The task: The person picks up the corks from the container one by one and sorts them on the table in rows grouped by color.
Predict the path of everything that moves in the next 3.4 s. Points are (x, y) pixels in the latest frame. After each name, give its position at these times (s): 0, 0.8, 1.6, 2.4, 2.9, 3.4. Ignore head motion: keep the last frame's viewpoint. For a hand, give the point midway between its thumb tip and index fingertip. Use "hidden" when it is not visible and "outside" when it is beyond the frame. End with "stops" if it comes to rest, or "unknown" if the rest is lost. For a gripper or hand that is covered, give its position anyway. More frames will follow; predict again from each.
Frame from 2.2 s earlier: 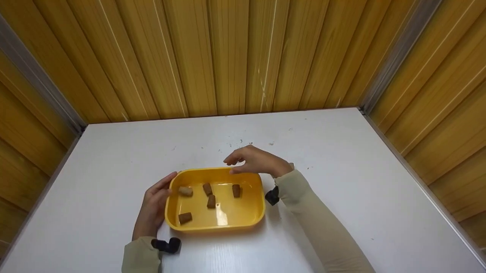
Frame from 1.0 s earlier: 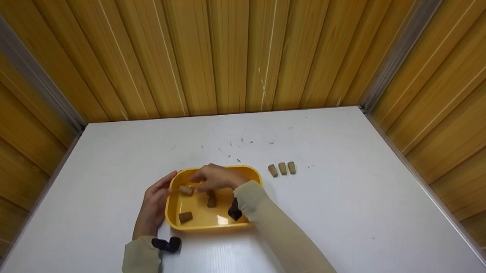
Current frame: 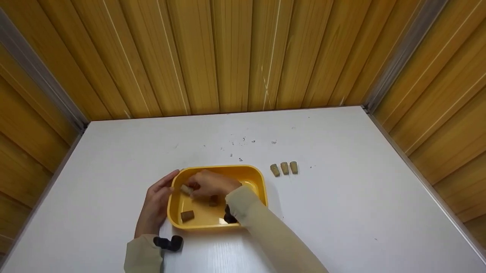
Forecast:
light tan cork: (186, 190) (186, 194) (195, 195) (207, 183) (216, 178) (228, 171)
right hand: (193, 199) (191, 200) (197, 200) (209, 183) (219, 175) (230, 169)

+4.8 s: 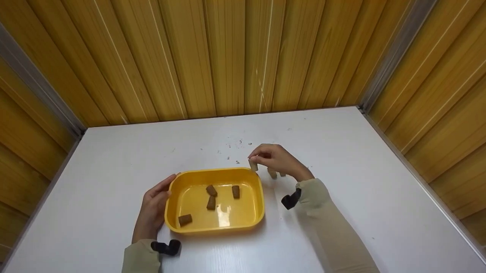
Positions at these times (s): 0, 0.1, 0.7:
light tan cork: (253, 165) (255, 165) (269, 167)
right hand: (255, 162) (257, 162) (270, 163)

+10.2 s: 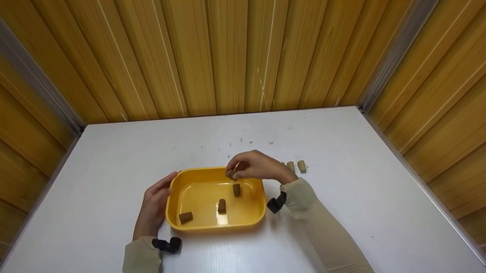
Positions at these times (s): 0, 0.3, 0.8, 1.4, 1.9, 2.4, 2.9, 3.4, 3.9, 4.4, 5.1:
dark brown cork: (232, 174) (238, 170) (251, 164) (266, 169) (275, 175) (277, 180) (276, 180) (277, 181) (278, 184) stops
right hand: (235, 177) (242, 172) (256, 165) (272, 169) (280, 176) (281, 181) stops

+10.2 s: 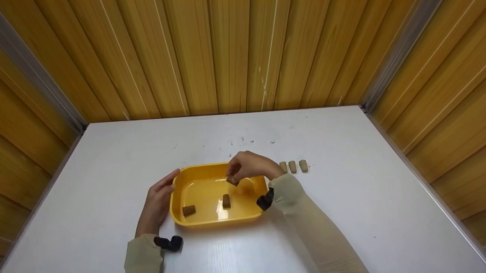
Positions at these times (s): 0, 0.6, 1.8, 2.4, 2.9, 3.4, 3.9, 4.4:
dark brown cork: (232, 180) (245, 171) (284, 174) (289, 181) stops
right hand: (235, 183) (247, 173) (288, 173) (293, 181) (294, 181) (294, 181) (294, 180) (293, 174)

